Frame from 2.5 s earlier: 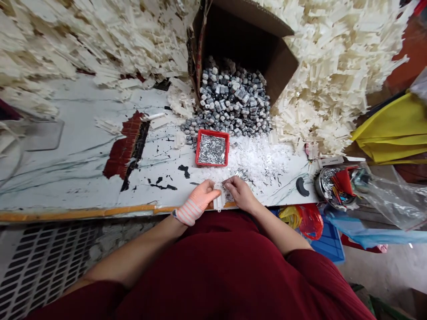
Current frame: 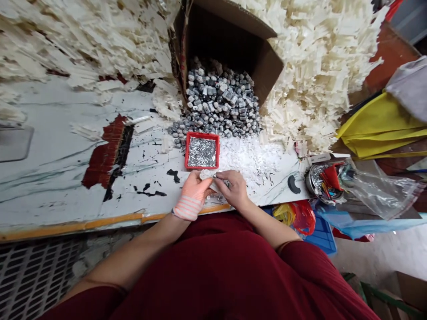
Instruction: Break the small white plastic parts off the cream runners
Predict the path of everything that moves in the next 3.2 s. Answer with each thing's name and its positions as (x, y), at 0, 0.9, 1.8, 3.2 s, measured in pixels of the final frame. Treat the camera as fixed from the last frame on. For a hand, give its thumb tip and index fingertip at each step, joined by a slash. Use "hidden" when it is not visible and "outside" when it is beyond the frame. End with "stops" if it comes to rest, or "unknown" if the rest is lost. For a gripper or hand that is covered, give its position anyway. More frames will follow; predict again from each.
white plastic housing piece: (209, 177) (211, 181) (212, 191) (216, 186)
left hand: (215, 177)/(207, 174) (216, 177)/(216, 174) (217, 183)/(213, 180) (219, 190)/(216, 179)
right hand: (217, 179)/(215, 179) (216, 174)/(214, 175) (260, 137)/(264, 139) (213, 182)/(222, 186)

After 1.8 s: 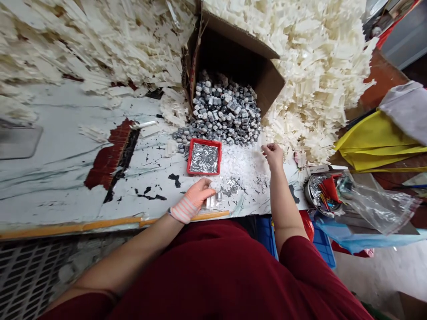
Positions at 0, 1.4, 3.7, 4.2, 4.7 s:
white plastic housing piece: (212, 197) (217, 193) (193, 190) hidden hidden
white plastic housing piece: (146, 124) (146, 124) (146, 124) (147, 124) (169, 146)
right hand: (261, 146)/(265, 149) (214, 188)/(222, 193) (189, 194)/(190, 183) (215, 180)/(213, 176) (215, 166)/(213, 162)

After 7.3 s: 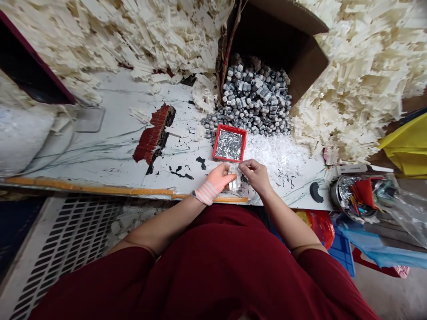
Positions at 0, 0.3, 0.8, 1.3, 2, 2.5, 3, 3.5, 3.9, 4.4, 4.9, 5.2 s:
white plastic housing piece: (234, 178) (235, 178) (236, 181) (230, 177) (234, 180) (235, 183) (231, 192) (238, 197) (246, 194) (248, 188) (246, 191) (245, 195)
left hand: (238, 175)/(234, 171) (239, 176)/(235, 173) (240, 179)/(235, 176) (235, 174)/(231, 170) (236, 176)/(232, 173) (238, 180)/(232, 177) (236, 189)/(231, 186) (239, 193)/(232, 188) (248, 191)/(242, 187) (247, 183)/(244, 179) (247, 189)/(241, 184) (246, 191)/(240, 187)
right hand: (240, 166)/(240, 169) (243, 165)/(242, 169) (242, 168)/(242, 172) (252, 166)/(251, 165) (246, 169)/(243, 169) (241, 174)/(240, 177) (238, 182)/(239, 187) (242, 188)/(240, 191) (263, 190)/(259, 188) (251, 184)/(249, 183) (249, 182)/(247, 183) (246, 186)/(244, 188)

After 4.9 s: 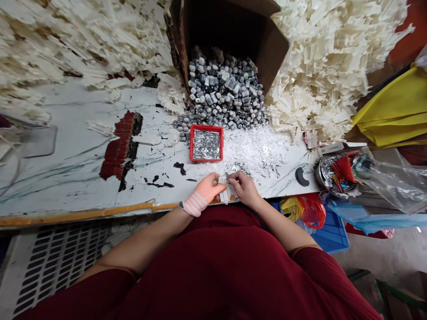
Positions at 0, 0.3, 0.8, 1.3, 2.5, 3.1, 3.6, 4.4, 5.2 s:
white plastic housing piece: (225, 189) (223, 194) (227, 194) (228, 194) (229, 191) (226, 188) (220, 192) (218, 173) (218, 172)
right hand: (230, 179)/(229, 180) (229, 183)/(228, 186) (250, 179)/(251, 182) (232, 182)/(233, 184) (267, 164)/(266, 165) (230, 178)/(230, 177) (229, 128)/(228, 124) (227, 160)/(226, 163) (236, 163)/(238, 166)

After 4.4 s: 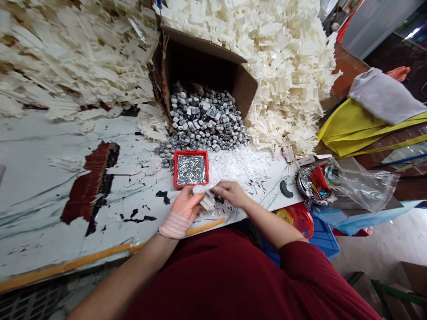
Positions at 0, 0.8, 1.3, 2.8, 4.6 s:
cream plastic cover piece: hidden (219, 190) (212, 197) hidden hidden
left hand: (207, 191)/(201, 189) (207, 191)/(203, 188) (205, 196)/(200, 193) (192, 200)/(196, 192) (182, 210)/(181, 210)
right hand: (213, 183)/(213, 186) (222, 186)/(225, 187) (213, 198)/(219, 199) (194, 222)/(202, 197) (225, 190)/(220, 190)

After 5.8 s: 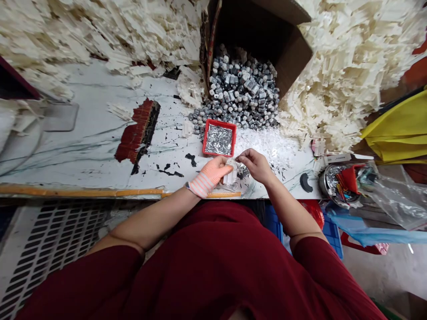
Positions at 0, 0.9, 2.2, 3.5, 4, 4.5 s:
white plastic housing piece: (230, 173) (228, 173) (229, 185) (222, 182) (219, 182) (216, 182)
left hand: (234, 167)/(231, 166) (232, 168)/(229, 166) (232, 178)/(226, 176) (224, 179)/(222, 174) unknown
right hand: (239, 159)/(238, 161) (235, 160)/(235, 162) (233, 173)/(234, 175) (237, 162)/(236, 165) (238, 167)/(238, 169) (234, 169)/(234, 170)

